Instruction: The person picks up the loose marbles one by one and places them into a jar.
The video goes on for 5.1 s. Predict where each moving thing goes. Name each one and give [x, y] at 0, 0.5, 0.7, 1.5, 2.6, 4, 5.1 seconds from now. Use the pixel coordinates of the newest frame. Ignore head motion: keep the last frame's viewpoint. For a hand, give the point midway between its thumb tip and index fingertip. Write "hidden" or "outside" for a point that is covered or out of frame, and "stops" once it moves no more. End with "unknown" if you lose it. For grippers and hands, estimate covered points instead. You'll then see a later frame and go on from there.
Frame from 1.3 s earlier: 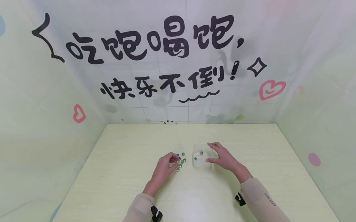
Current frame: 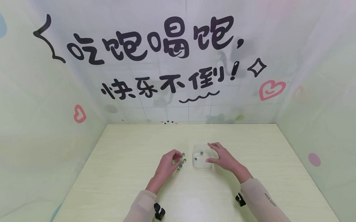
pale translucent glass marble: [182, 158] [184, 157] [184, 157] [186, 156] [190, 155] [196, 154] hidden
left hand: [177, 158] [179, 157] [179, 157] [182, 155] [185, 154] [191, 153] [191, 153]

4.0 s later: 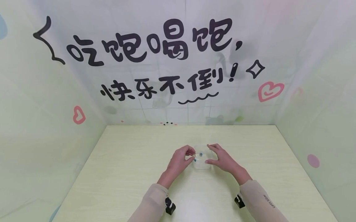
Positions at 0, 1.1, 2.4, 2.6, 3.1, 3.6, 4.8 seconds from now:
left hand: [190, 155] [190, 154] [182, 153] [180, 152] [176, 150] [172, 152] [167, 158]

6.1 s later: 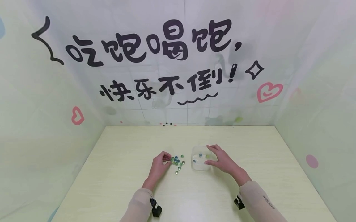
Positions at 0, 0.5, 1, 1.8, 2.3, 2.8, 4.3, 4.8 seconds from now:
pale green glass marble: [171, 160] [170, 160] [170, 160] [170, 159] [170, 159] [171, 158] [176, 157] [178, 157]
left hand: [166, 159] [166, 160] [166, 159] [166, 158] [166, 158] [167, 157] [171, 157] [173, 156]

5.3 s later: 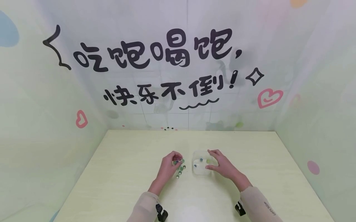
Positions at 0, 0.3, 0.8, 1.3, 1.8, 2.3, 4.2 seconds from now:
pale green glass marble: [182, 160] [184, 160] [187, 160] [189, 160] [192, 160] [195, 161] hidden
left hand: [178, 159] [179, 159] [182, 158] [185, 158] [187, 159] [189, 159] [179, 163]

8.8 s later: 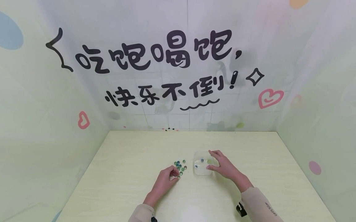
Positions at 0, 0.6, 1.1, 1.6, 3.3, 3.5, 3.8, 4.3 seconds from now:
green glass marble: [179, 177] [178, 177] [178, 175] [179, 173] [185, 167] [186, 167] [186, 166] [188, 164]
left hand: [174, 176] [174, 176] [174, 175] [175, 173] [180, 165] [181, 165] [181, 164] [183, 163]

